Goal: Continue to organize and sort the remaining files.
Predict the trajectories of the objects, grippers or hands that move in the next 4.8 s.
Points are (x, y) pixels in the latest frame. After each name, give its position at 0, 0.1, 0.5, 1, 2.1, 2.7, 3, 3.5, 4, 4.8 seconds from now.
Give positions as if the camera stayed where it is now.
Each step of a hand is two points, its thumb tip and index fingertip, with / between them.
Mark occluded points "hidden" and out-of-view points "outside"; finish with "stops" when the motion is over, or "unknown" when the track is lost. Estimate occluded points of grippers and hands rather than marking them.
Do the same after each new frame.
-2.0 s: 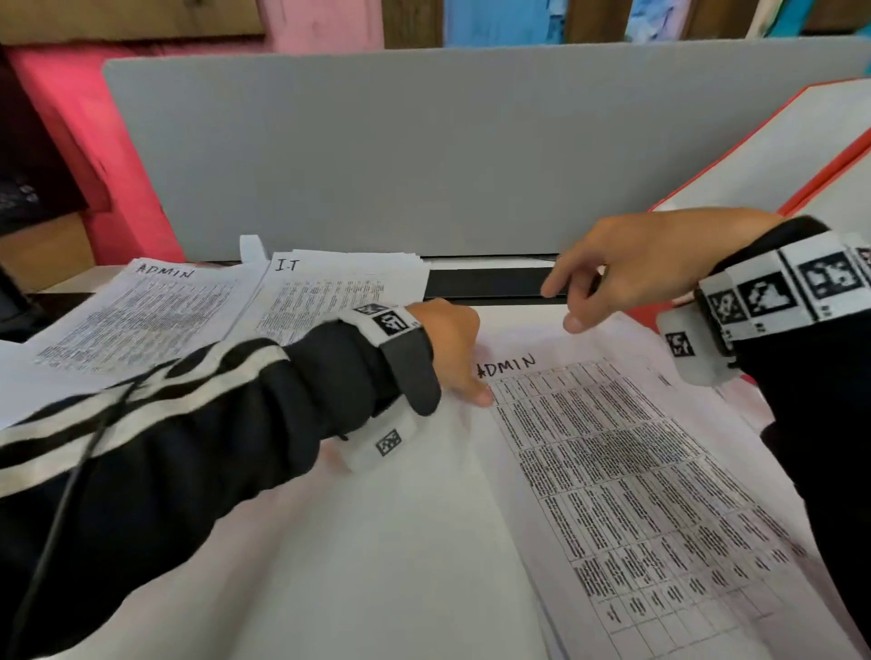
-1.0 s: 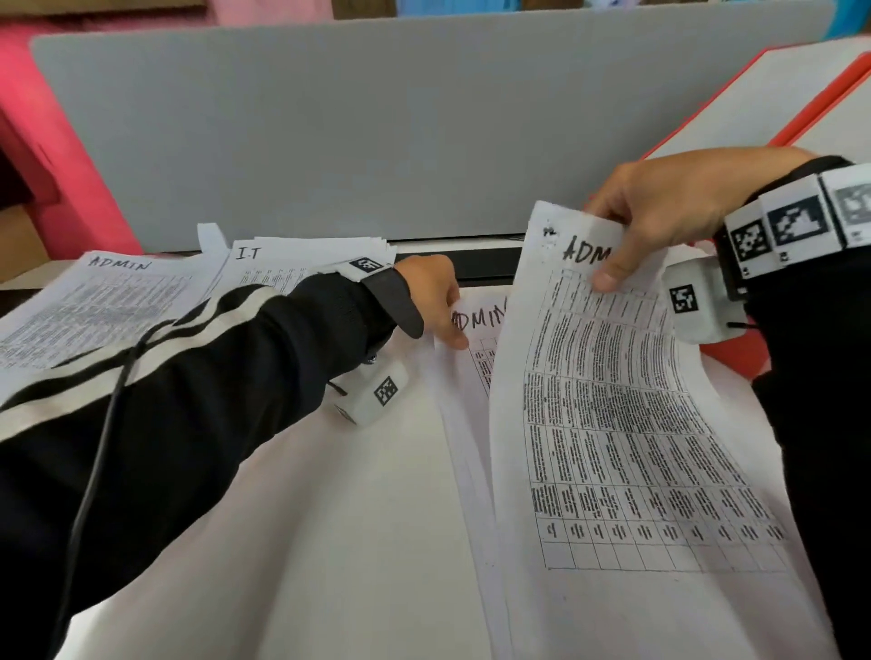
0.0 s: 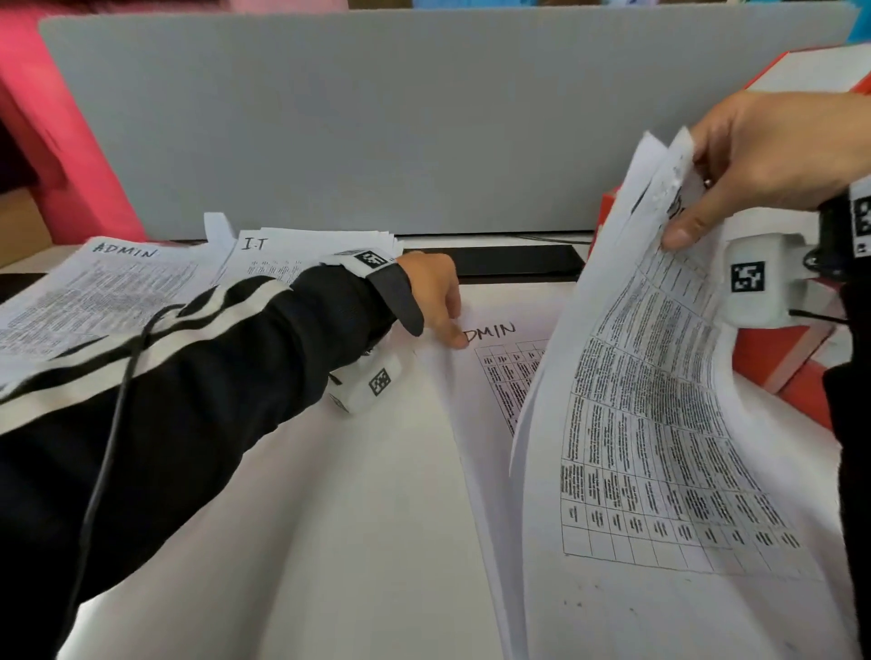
bunch of printed sheets marked ADMIN: (651, 415) (647, 419) (625, 444) (612, 437) (622, 430) (622, 415) (623, 418) (605, 425) (543, 227) (464, 177)
left hand: (468, 343)/(447, 325) (466, 343)/(445, 330) (443, 322)/(421, 308) (443, 273)/(440, 276) (455, 288)/(450, 293) (453, 344)/(430, 320) (446, 314)/(412, 311) (491, 237)/(484, 241) (500, 215)/(493, 201) (474, 173)/(435, 179)
right hand: (693, 249)/(631, 226) (674, 264)/(623, 227) (572, 302)/(554, 290) (538, 301)/(527, 289) (558, 284)/(551, 271) (665, 239)/(622, 232) (629, 261)/(611, 243) (560, 270)/(546, 254) (668, 1)/outside (641, 156)/(654, 108)

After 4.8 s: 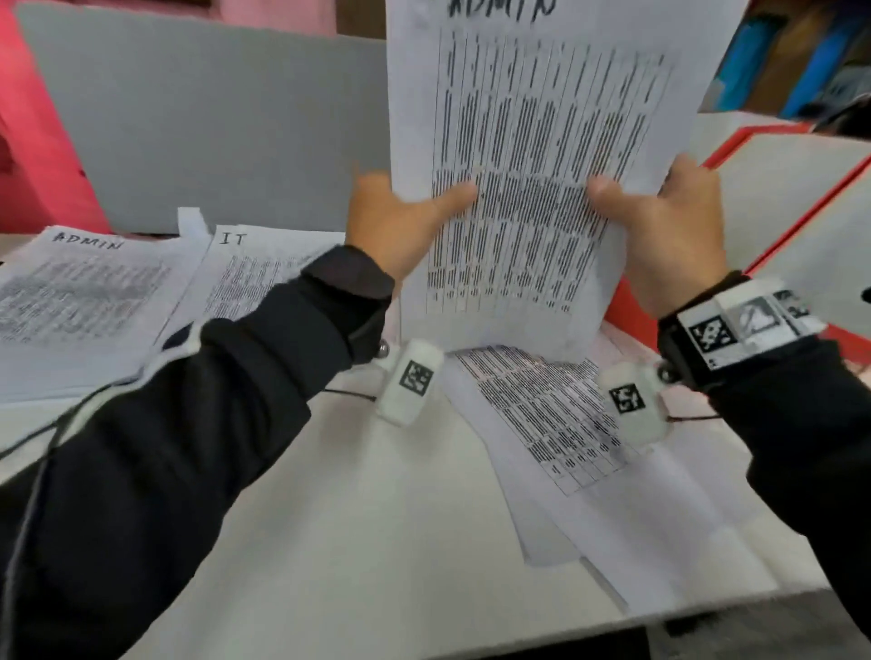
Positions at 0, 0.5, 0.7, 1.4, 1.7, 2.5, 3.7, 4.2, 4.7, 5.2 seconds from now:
bunch of printed sheets marked ADMIN: (531, 197) (465, 178) (274, 136) (49, 293) (58, 288) (49, 290) stops
bunch of printed sheets marked ADMIN: (565, 415) (565, 415) (565, 415) (565, 415) (565, 415) (565, 415) (568, 402) (601, 407) (624, 415) (602, 412)
left hand: (476, 189)/(447, 192) (460, 208)/(429, 221) (283, 145)/(234, 150) (31, 307)/outside (38, 301)/outside (316, 284)/(302, 270) (431, 293)/(411, 306) (490, 312)/(474, 308) (446, 355)/(417, 338) (474, 283)/(457, 281)
right hand: (593, 185)/(600, 152) (559, 241)/(565, 207) (561, 314)/(567, 283) (557, 397)/(550, 362) (554, 400)/(546, 361) (468, 357)/(433, 313) (596, 272)/(595, 260) (563, 298)/(545, 259) (613, 278)/(597, 267) (558, 279)/(541, 261)

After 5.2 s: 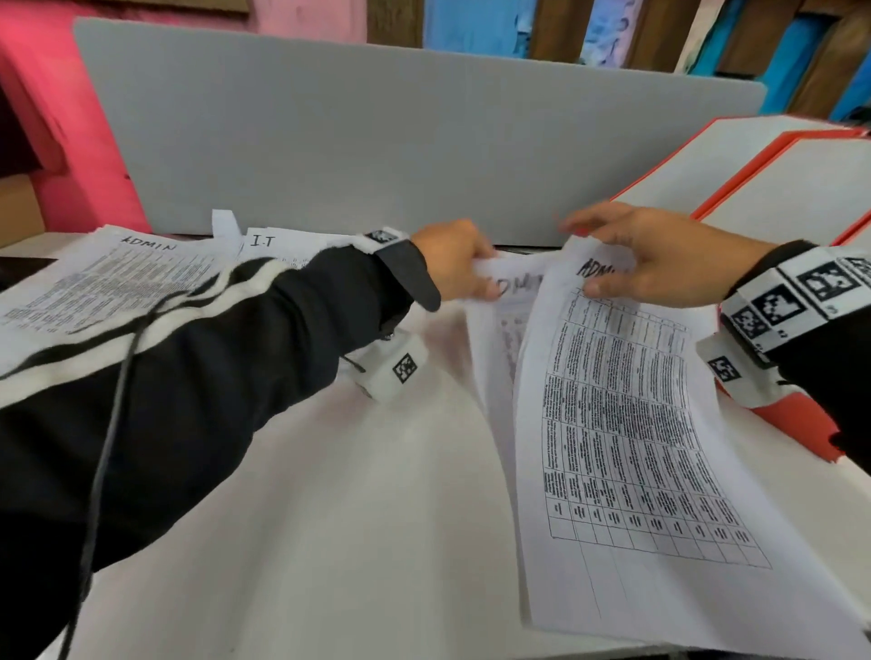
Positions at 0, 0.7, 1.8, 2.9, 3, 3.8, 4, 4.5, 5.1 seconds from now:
bunch of printed sheets marked ADMIN: (619, 429) (548, 186) (462, 137) (111, 280) (105, 269) (135, 304) (103, 298) stops
left hand: (494, 290)/(478, 288) (488, 154)/(479, 151) (425, 152)/(380, 164) (74, 285)/(14, 291) (63, 274)/(11, 277) (205, 265)/(174, 236) (251, 295)/(214, 271) (230, 289)/(191, 281) (459, 343)/(425, 328)
right hand: (581, 289)/(563, 270) (633, 132)/(674, 103) (577, 243)/(597, 233) (564, 389)/(549, 352) (563, 388)/(546, 351) (559, 386)/(549, 354) (558, 412)/(550, 362) (563, 396)/(554, 358) (548, 370)/(519, 319)

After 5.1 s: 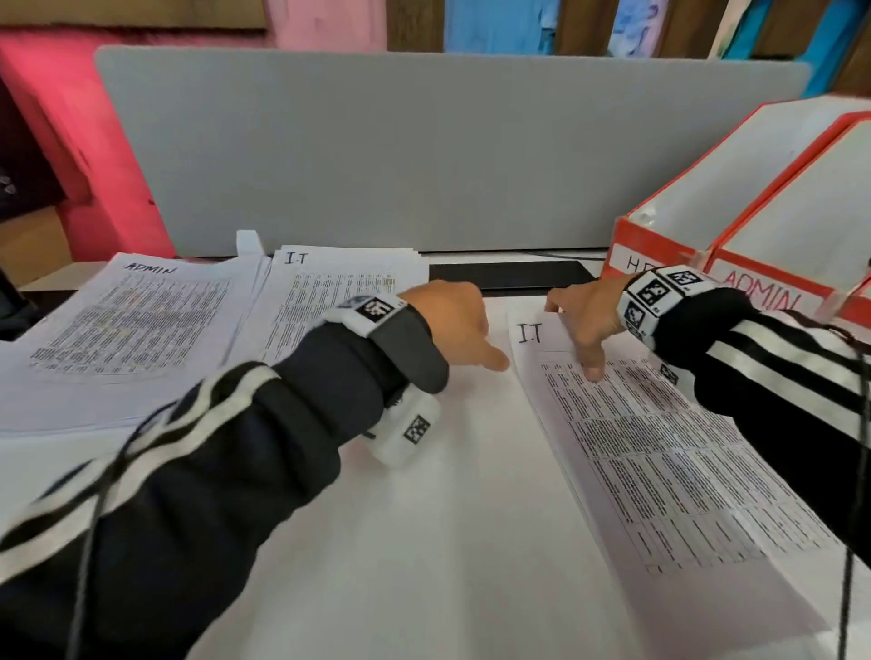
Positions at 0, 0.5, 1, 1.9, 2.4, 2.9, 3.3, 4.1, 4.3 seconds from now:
bunch of printed sheets marked I.T: (653, 449) (585, 445) (524, 378) (533, 395) (545, 398) (547, 403) (552, 407) (545, 378) (529, 363)
left hand: (506, 360)/(466, 345) (527, 349)/(503, 346) (458, 276)/(463, 269) (498, 300)/(481, 268) (493, 263)/(468, 189) (501, 275)/(493, 267) (508, 280)/(499, 270) (475, 251)/(464, 243) (455, 238)/(443, 238)
right hand: (598, 383)/(560, 329) (536, 358)/(526, 321) (601, 211)/(613, 235) (531, 210)/(532, 218) (551, 247)/(551, 249) (538, 223)/(546, 237) (547, 233)/(541, 217) (550, 220)/(589, 170) (590, 234)/(580, 203)

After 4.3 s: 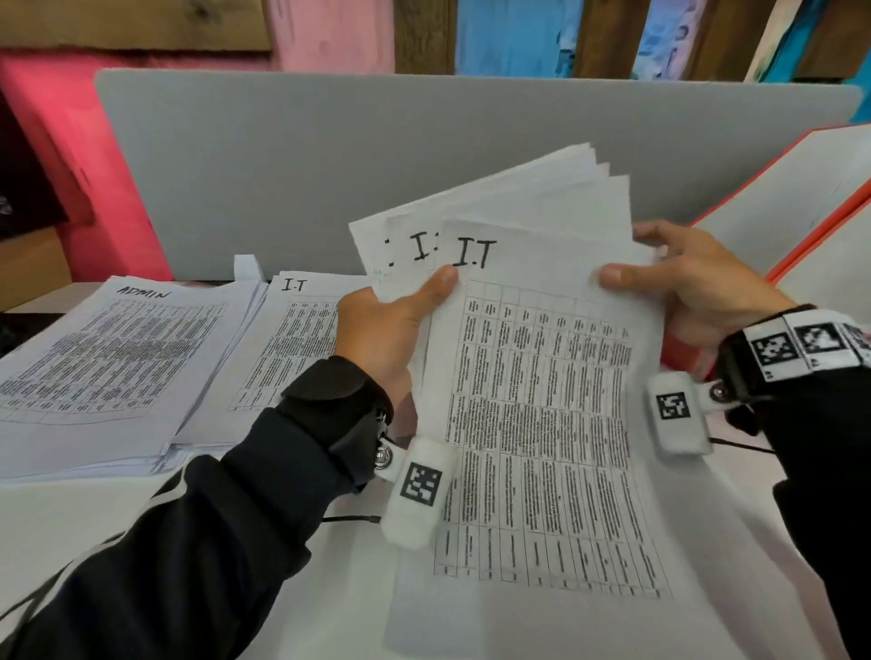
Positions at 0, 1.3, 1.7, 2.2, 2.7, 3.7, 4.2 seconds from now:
bunch of printed sheets marked I.T: (538, 422) (559, 377) (560, 361) (565, 340) (556, 347) (553, 345) (554, 362)
left hand: (454, 276)/(443, 275) (423, 262)/(439, 286) (419, 264)/(425, 280) (394, 273)/(359, 227) (422, 230)/(427, 254) (403, 255)/(413, 246) (412, 239)/(436, 255)
right hand: (612, 278)/(602, 237) (618, 273)/(616, 249) (635, 264)/(632, 235) (663, 253)/(658, 260) (642, 260)/(636, 244) (645, 253)/(638, 236) (631, 266)/(624, 238)

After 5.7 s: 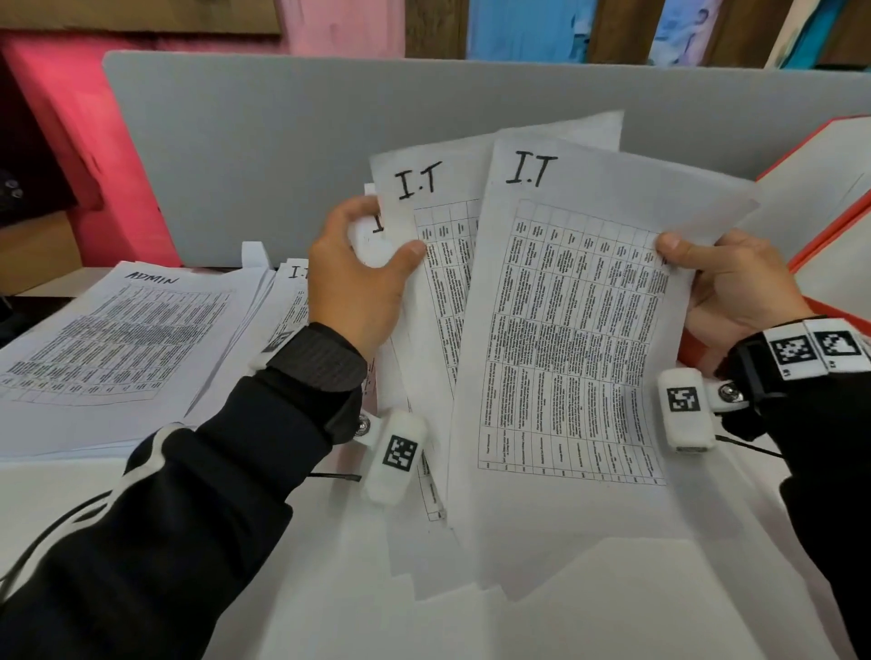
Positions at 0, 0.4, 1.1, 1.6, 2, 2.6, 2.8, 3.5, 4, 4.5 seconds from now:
bunch of printed sheets marked I.T: (558, 343) (557, 349) (545, 356) (552, 336) (564, 355) (546, 356) (555, 344) (544, 342) (527, 370) (529, 388)
left hand: (421, 244)/(385, 208) (410, 251)/(449, 242) (465, 250)/(436, 266) (401, 255)/(362, 173) (415, 239)/(442, 234) (438, 237)/(428, 243) (414, 232)/(395, 225) (422, 229)/(424, 271) (431, 231)/(445, 217) (434, 184)/(482, 204)
right hand: (657, 245)/(658, 221) (648, 240)/(637, 215) (629, 256)/(627, 236) (688, 233)/(688, 227) (646, 246)/(651, 227) (629, 249)/(628, 230) (657, 242)/(666, 233) (658, 231)/(642, 218) (607, 256)/(593, 242) (608, 256)/(589, 245)

